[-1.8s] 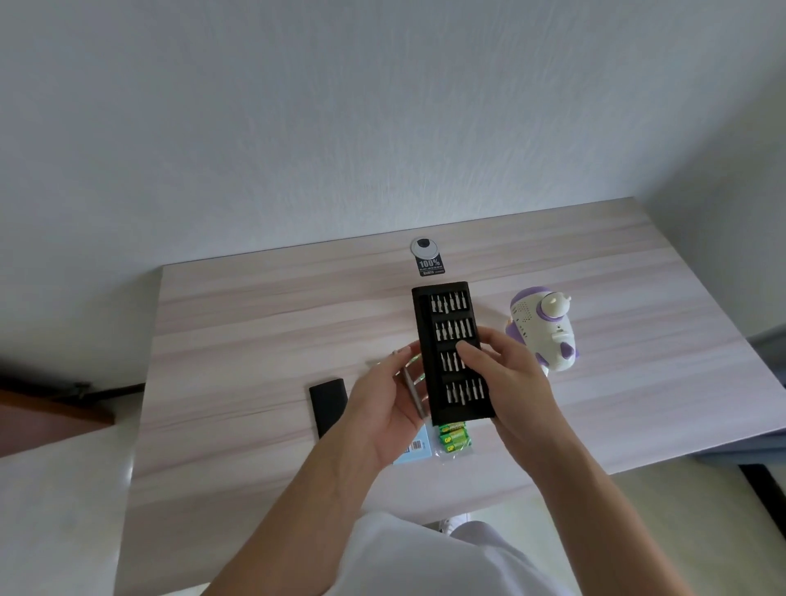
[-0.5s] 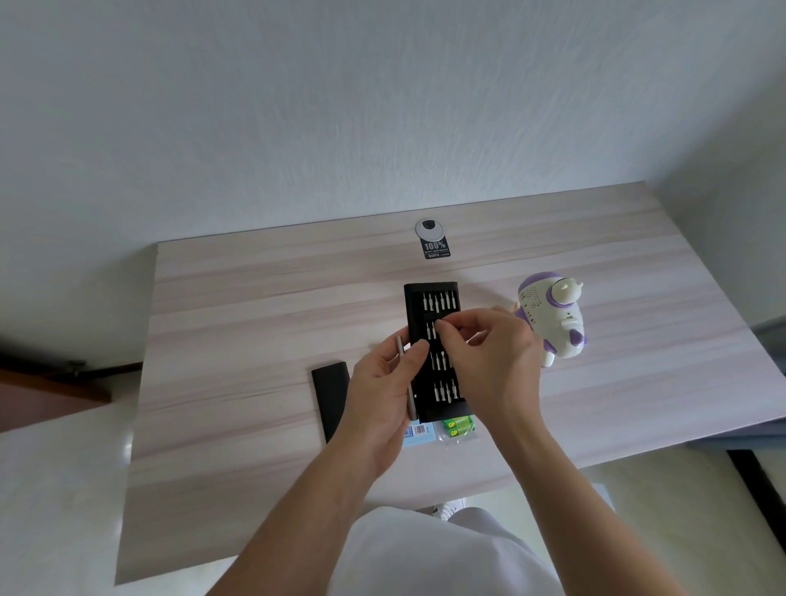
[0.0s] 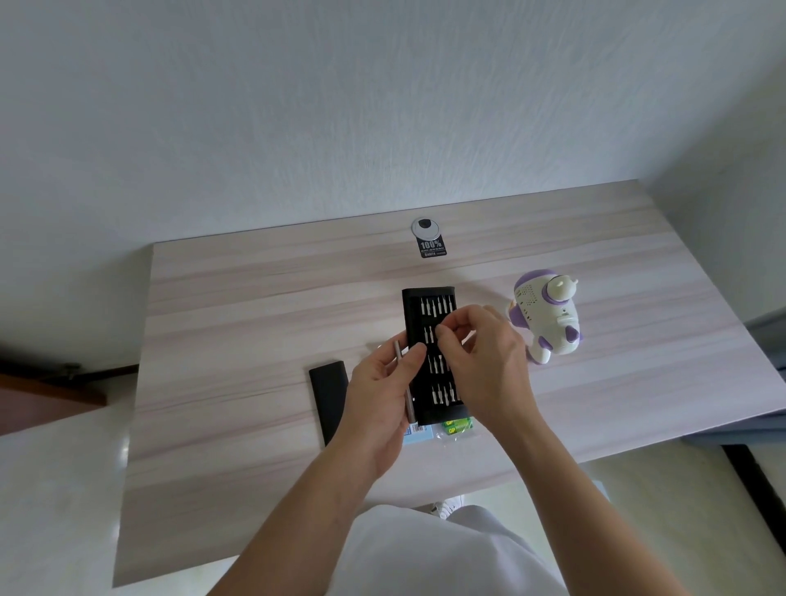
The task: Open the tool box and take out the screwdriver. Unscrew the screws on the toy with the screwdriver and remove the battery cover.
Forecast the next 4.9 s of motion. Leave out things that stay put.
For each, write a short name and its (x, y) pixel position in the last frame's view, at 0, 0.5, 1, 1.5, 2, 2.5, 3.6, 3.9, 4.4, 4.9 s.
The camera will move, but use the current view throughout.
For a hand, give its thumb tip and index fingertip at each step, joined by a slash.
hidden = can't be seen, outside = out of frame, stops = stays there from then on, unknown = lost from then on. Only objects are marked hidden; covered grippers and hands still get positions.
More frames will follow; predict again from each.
black screwdriver bit tray: (435, 355) (442, 362) (433, 362) (386, 385) (337, 411) stops
silver screwdriver: (405, 382) (410, 388) (402, 390) (359, 422) (307, 419) (307, 407) (570, 346) (684, 367) (705, 369) (664, 354)
left hand: (421, 349)/(432, 331) (424, 355)/(436, 338) (417, 359)/(431, 347) (368, 385)/(379, 377) (321, 415)/(330, 414) (314, 403)/(317, 423) (581, 349)/(590, 355) (702, 366)/(714, 369) (731, 371)/(724, 370) (701, 361)/(682, 361)
right hand: (443, 328)/(443, 334) (447, 337)/(450, 344) (443, 337)/(446, 341) (408, 367)/(410, 373) (350, 403)/(350, 406) (344, 394)/(344, 398) (621, 336)/(626, 343) (722, 354)/(722, 360) (745, 358)/(739, 359) (680, 351)/(682, 361)

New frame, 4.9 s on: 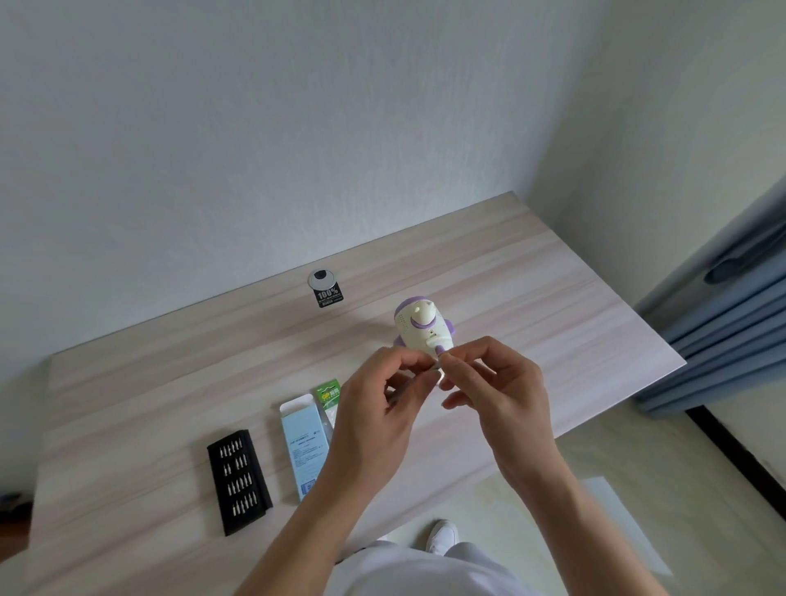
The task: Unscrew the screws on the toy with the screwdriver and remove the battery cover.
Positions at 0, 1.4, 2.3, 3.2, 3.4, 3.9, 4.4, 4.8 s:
silver screwdriver: (424, 371) (478, 319) (468, 329) (460, 328) (453, 324) (445, 315) stops
left hand: (440, 372)/(436, 374) (459, 322)/(461, 323) (435, 340)/(414, 310) stops
right hand: (444, 363)/(445, 372) (463, 320)/(465, 318) (456, 328)/(457, 329) (447, 330)/(449, 330) (443, 328)/(445, 331) (423, 317)/(450, 321) (422, 322)/(444, 322) (422, 316)/(442, 322)

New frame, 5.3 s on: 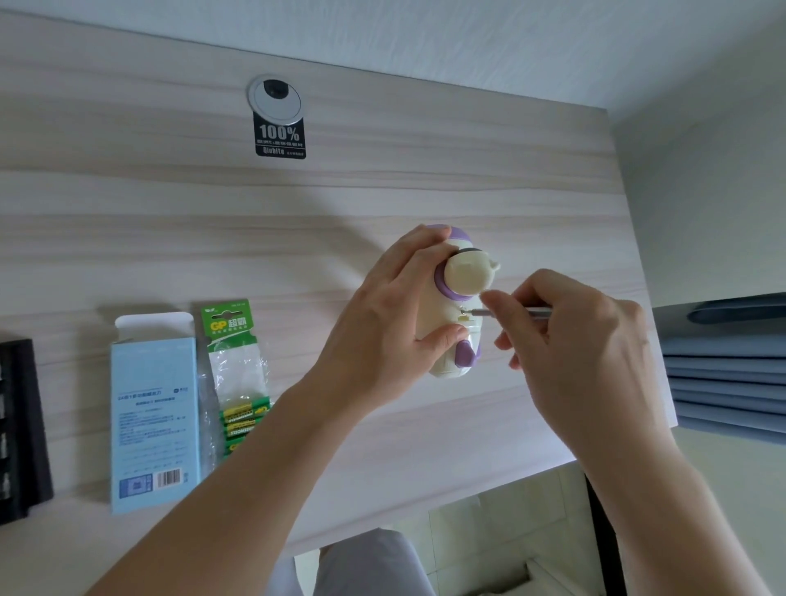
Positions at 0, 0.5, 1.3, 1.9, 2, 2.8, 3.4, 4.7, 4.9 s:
right hand: (490, 292)/(511, 326) (492, 300)/(507, 322) (494, 304)/(506, 324) (487, 310)/(491, 303) (486, 298)/(507, 314) (478, 293)/(499, 297) (496, 291)/(511, 312) (500, 303)/(504, 310) (498, 309)/(500, 292)

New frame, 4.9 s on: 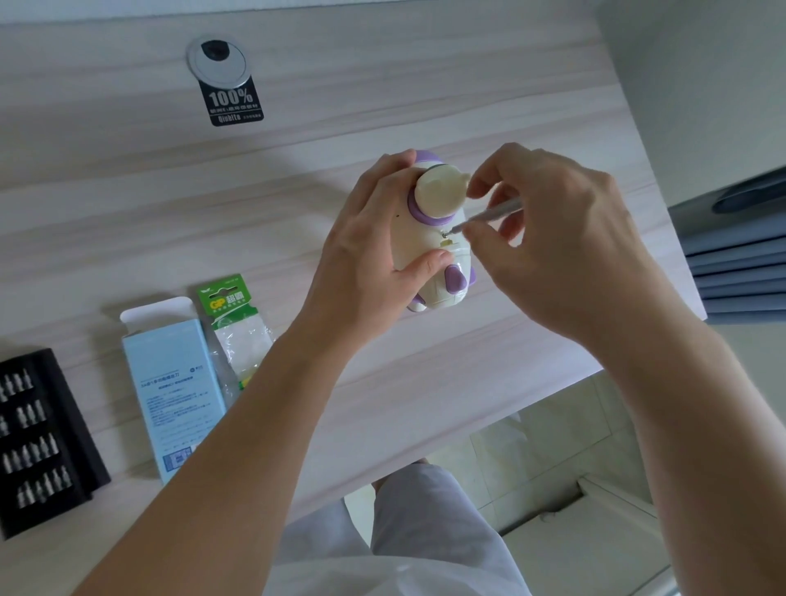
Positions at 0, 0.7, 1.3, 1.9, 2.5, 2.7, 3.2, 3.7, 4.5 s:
silver screwdriver: (496, 213) (501, 213) (499, 216) (521, 230) (526, 246) (510, 270) (474, 265) stops
tiny screw: (445, 235) (444, 235) (443, 236) (445, 236) (448, 235) (448, 235) (454, 229) (460, 229) (445, 226)
left hand: (442, 253)/(426, 177) (443, 253)/(421, 180) (440, 255)/(423, 178) (441, 256)/(422, 177) (415, 243)/(406, 246) (424, 240)/(420, 243) (442, 225)/(437, 227) (448, 228)/(442, 233) (436, 225)/(425, 234)
right hand: (475, 221)/(475, 203) (484, 220)/(475, 211) (490, 228)/(472, 221) (492, 220)/(493, 236) (517, 251)/(520, 252) (492, 262)/(496, 263) (467, 277)/(472, 273) stops

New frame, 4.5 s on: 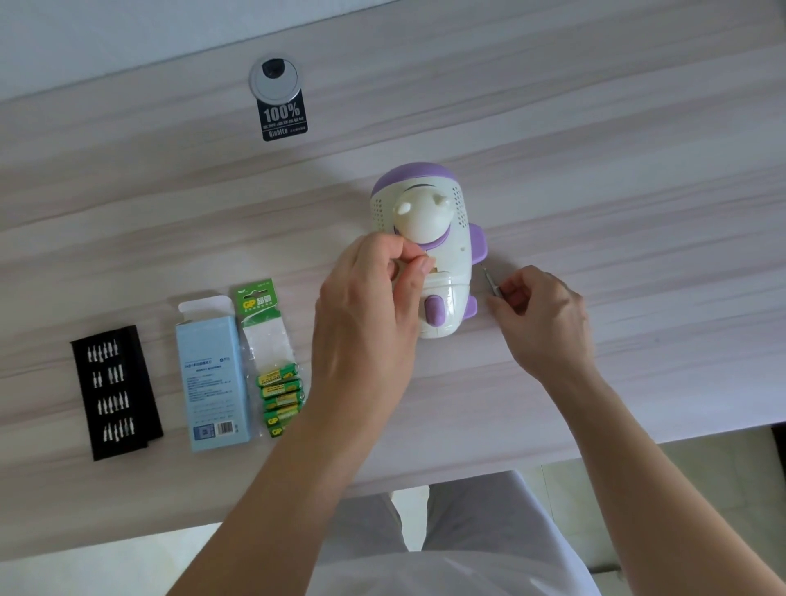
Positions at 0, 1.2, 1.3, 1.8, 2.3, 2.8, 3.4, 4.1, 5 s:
silver screwdriver: (495, 289) (489, 316) (489, 316) (490, 316) (491, 328) stops
tiny screw: (429, 257) (368, 340) (369, 340) (370, 339) (345, 341) (345, 341) (345, 341) hidden hidden
left hand: (417, 256)/(410, 263) (371, 339)/(343, 329) (372, 339)/(345, 329) (372, 338)/(343, 328) (319, 351)/(295, 348) (178, 451)/(157, 449) (279, 378)/(263, 359) (429, 350)/(381, 193) (430, 341)/(373, 190)
right hand: (494, 301)/(504, 300) (487, 321)/(498, 325) (485, 319)/(498, 325) (487, 322)/(502, 327) (510, 340)/(518, 345) (384, 414)/(388, 404) (421, 307)/(439, 274) (438, 281)/(427, 272) (427, 273)/(435, 263)

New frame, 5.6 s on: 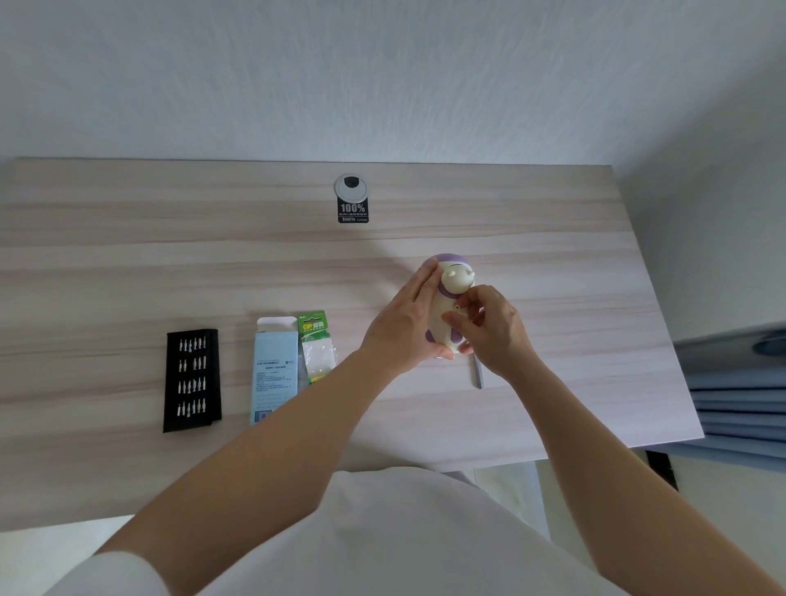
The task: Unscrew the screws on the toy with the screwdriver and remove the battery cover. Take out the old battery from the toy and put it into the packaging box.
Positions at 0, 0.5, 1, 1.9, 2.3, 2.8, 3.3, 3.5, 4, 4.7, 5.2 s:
white and purple bubble gun toy: (451, 304) (451, 304) (451, 304) (451, 304) (449, 303) (448, 300) (457, 288) (459, 274) (477, 244) (493, 226) (489, 223)
white and purple battery cover: (458, 333) (468, 331) (520, 365) (530, 363) (535, 365) (540, 362) (540, 362) (540, 362) (540, 362) hidden hidden
bunch of green batteries: hidden (452, 328) (452, 328) (452, 328) (452, 328) (448, 324) (458, 320) (457, 314) (463, 289) (446, 310) (430, 326)
left hand: (454, 355)/(434, 263) (450, 357)/(434, 266) (453, 360)/(437, 267) (460, 358)/(444, 269) (475, 346)/(431, 289) (480, 314)/(443, 290) (491, 301)/(462, 277) (499, 289)/(462, 265) (471, 242)/(470, 233) (419, 272)/(474, 263) (401, 289)/(461, 277)
right hand: (450, 316)/(463, 313) (451, 335)/(465, 329) (527, 355)/(531, 353) (535, 351)/(536, 352) (534, 348)/(532, 352) (481, 363)/(471, 376) (485, 319)/(446, 330) (487, 308)/(457, 307) (525, 277)/(497, 266) (556, 278)/(558, 250) (559, 277)/(572, 242)

